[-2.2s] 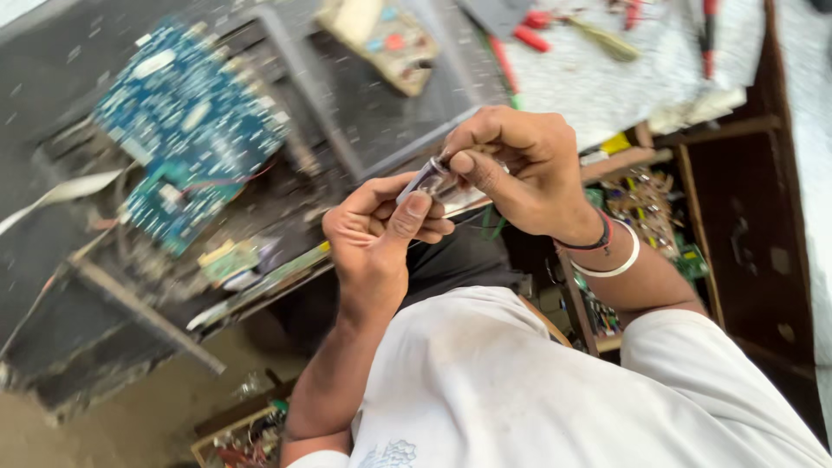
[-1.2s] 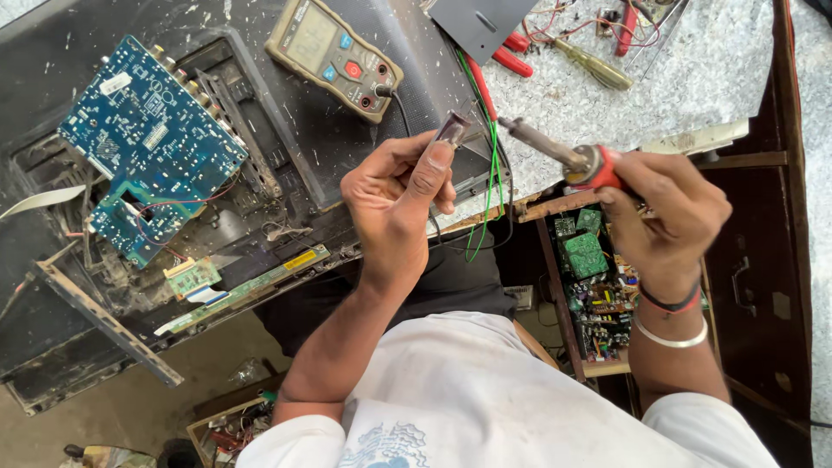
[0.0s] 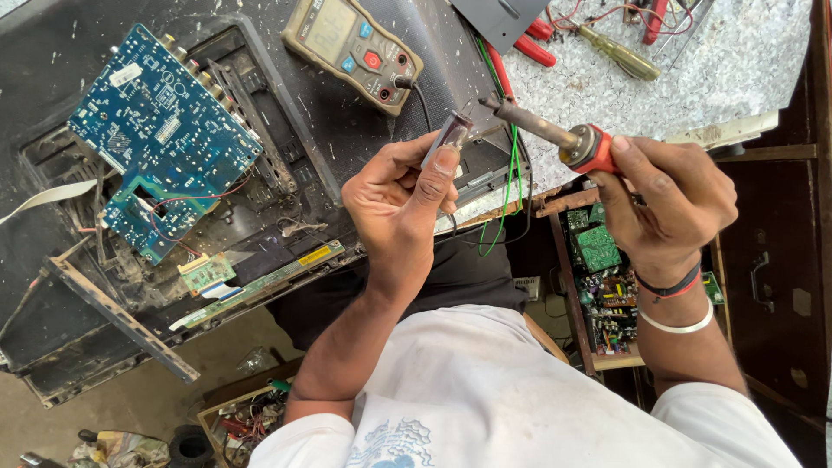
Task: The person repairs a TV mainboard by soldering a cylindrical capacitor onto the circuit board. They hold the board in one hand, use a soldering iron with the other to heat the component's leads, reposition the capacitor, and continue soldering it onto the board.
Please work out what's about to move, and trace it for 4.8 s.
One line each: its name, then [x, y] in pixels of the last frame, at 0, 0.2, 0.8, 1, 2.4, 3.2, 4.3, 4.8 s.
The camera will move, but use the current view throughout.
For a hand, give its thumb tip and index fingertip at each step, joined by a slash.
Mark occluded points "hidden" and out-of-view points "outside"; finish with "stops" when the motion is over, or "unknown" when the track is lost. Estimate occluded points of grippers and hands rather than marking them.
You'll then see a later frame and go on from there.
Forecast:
dark purple cylindrical capacitor: [450, 139] [447, 136] [443, 145] [441, 150] [412, 162] [423, 168] [421, 173] [416, 152]
red-handled soldering iron: [593, 151] [589, 150] [585, 163] [582, 164] [551, 177] [549, 189] [546, 193] [778, 89]
left hand: [447, 157]/[448, 140] [444, 156]/[445, 140] [444, 165]/[443, 145] [449, 168]/[441, 142] [412, 175]/[400, 178] [429, 176]/[403, 178] [434, 176]/[400, 179] [423, 165]/[408, 138]
right hand: [593, 156]/[615, 136] [590, 161]/[612, 144] [589, 168]/[609, 153] [585, 166]/[607, 152] [560, 184]/[583, 158] [556, 192]/[578, 169] [553, 198]/[576, 178] [762, 117]/[778, 94]

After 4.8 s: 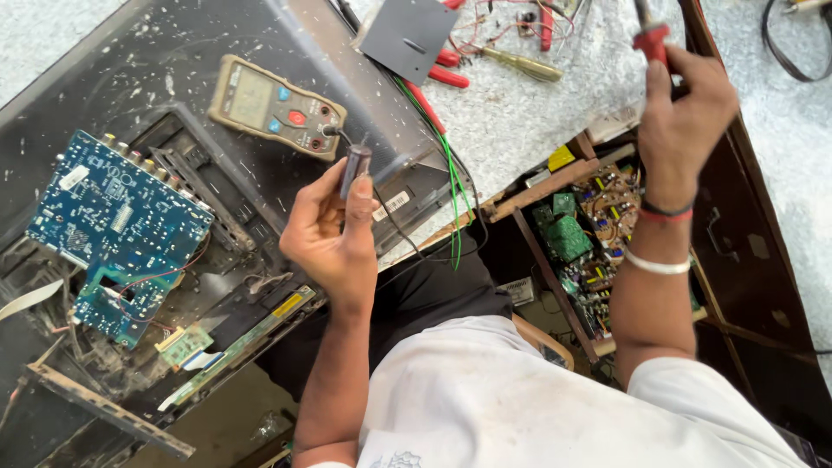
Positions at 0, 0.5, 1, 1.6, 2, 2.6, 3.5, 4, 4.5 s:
dark purple cylindrical capacitor: [355, 170] [399, 184] [363, 229] [354, 243] [366, 241] [332, 262] [245, 250] [190, 245] [124, 240]
red-handled soldering iron: [653, 44] [617, 34] [569, 21] [569, 21] [569, 21] [569, 21] hidden hidden hidden
left hand: [364, 181]/[346, 161] [390, 201]/[400, 188] [377, 237]/[357, 214] [366, 253]/[347, 231] [372, 257]/[359, 228] [337, 275]/[333, 248] [219, 336]/[167, 314] unknown
right hand: [659, 72]/[664, 50] [577, 5]/outside [391, 200]/[381, 188] [397, 208]/[383, 189] [382, 210]/[404, 209] [359, 239]/[353, 230] [243, 247]/[244, 238] [174, 229]/[182, 227] [114, 229]/[108, 224]

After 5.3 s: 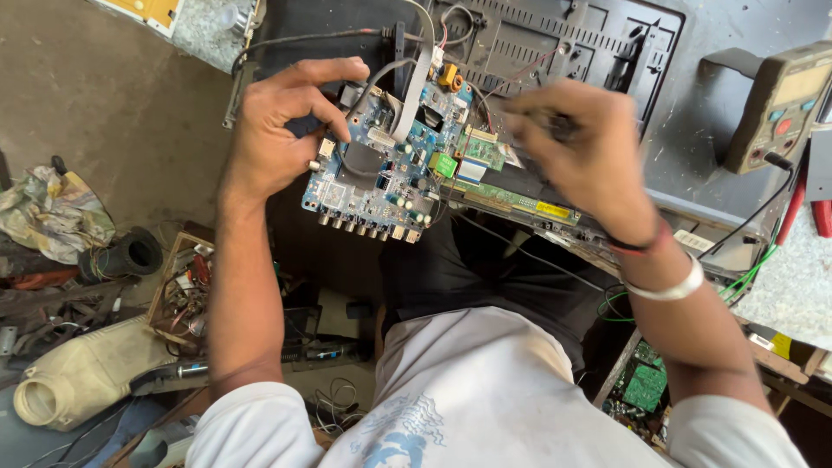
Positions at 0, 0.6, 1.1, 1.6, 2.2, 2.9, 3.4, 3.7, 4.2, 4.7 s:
dark purple cylindrical capacitor: [560, 126] hidden hidden [600, 61] [612, 3] [623, 7] outside outside hidden hidden
blue TV mainboard: [387, 153] [390, 147] [366, 126] [431, 120] [460, 112] [498, 95] [501, 91] [498, 87] [526, 74] [518, 77]
left hand: [329, 128]/[343, 129] [335, 92]/[342, 85] [302, 82]/[293, 75] [380, 93]/[373, 95] [417, 103]/[411, 95] [447, 82]/[455, 65] [427, 88]/[445, 64] [425, 80]/[442, 55] [467, 26]/[460, 2] [470, 35]/[465, 14]
right hand: [528, 124]/[517, 117] [435, 104]/[437, 89] [596, 24]/[593, 15] [594, 81]/[596, 24] [601, 14]/[606, 5] [614, 18]/[615, 13] outside outside outside outside

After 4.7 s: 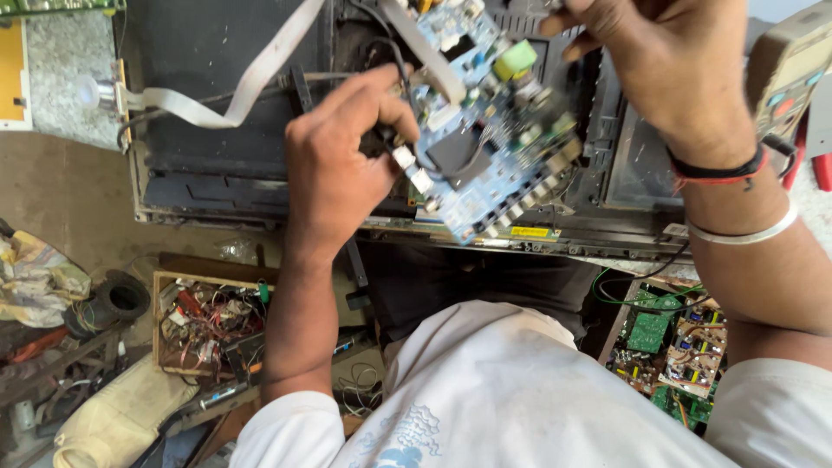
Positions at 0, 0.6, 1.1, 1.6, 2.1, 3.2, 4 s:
blue TV mainboard: [478, 124] [469, 112] [470, 105] [466, 107] [466, 105] [472, 114] [488, 141]
left hand: [413, 131]/[401, 120] [396, 149]/[389, 134] [394, 143]/[388, 126] [389, 144]/[390, 129] [390, 139]/[389, 124] [381, 153]/[396, 122] [530, 29]/[484, 13]
right hand: outside/[571, 2] [502, 2]/outside outside [532, 12]/outside [529, 26]/[508, 13] [517, 41]/[496, 24] [521, 57]/[518, 1]

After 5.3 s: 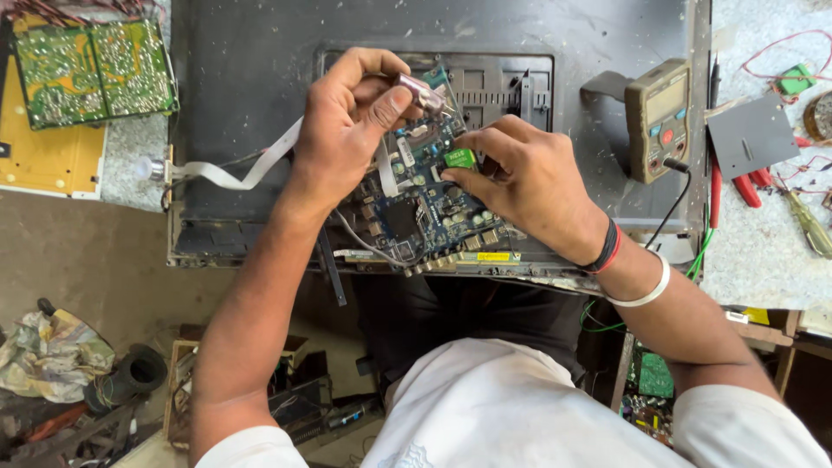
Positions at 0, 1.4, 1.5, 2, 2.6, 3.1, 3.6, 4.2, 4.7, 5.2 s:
dark purple cylindrical capacitor: [419, 91] [405, 93] [405, 93] [405, 97] [406, 98] [408, 94] [407, 93] [412, 72] [413, 85] [406, 97]
blue TV mainboard: [429, 189] [398, 157] [399, 157] [400, 158] [400, 159] [402, 159] [401, 160] [401, 162] [401, 166] [391, 175]
left hand: [404, 88]/[402, 70] [407, 100]/[395, 79] [408, 99]/[395, 80] [407, 101]/[397, 85] [406, 103]/[397, 88] [414, 95]/[398, 88] [407, 88]/[398, 78] [421, 88]/[418, 54] [419, 97]/[422, 66] [404, 114]/[408, 88]
right hand: [449, 178]/[462, 146] [417, 149]/[439, 127] [418, 149]/[440, 127] [418, 149]/[440, 127] [418, 150]/[440, 126] [420, 148]/[440, 125] [421, 149]/[440, 126] [420, 149]/[440, 127] [435, 157]/[444, 124] outside

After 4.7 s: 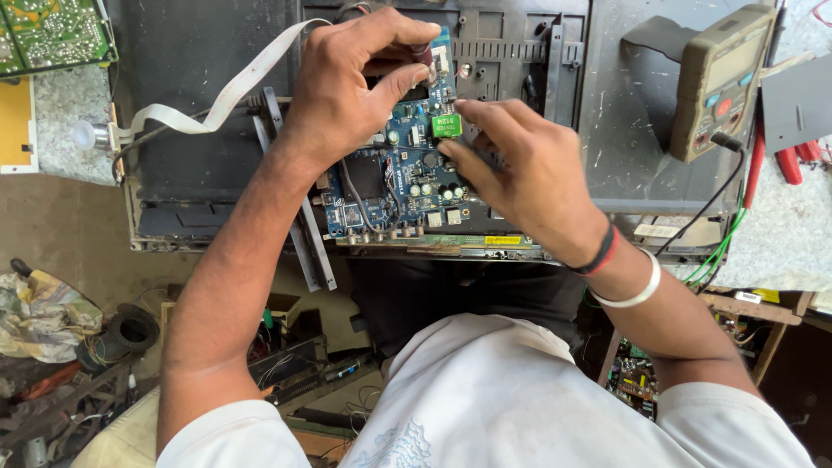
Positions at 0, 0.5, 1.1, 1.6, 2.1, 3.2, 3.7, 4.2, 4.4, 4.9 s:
dark purple cylindrical capacitor: [421, 55] [411, 69] [430, 89] [430, 87] [426, 84] [393, 45] [403, 44] [410, 54] [415, 58] hidden
red-handled soldering iron: hidden outside outside hidden hidden [523, 93] [516, 89] [517, 85] [520, 82] [524, 80]
left hand: [428, 71]/[433, 30] [408, 91]/[414, 57] [426, 100]/[422, 67] [423, 101]/[422, 68] [421, 98]/[423, 65] [403, 66]/[400, 24] [404, 63]/[399, 32] [408, 71]/[396, 46] [408, 78]/[406, 54] [404, 77]/[405, 67]
right hand: [447, 152]/[461, 110] outside outside unknown

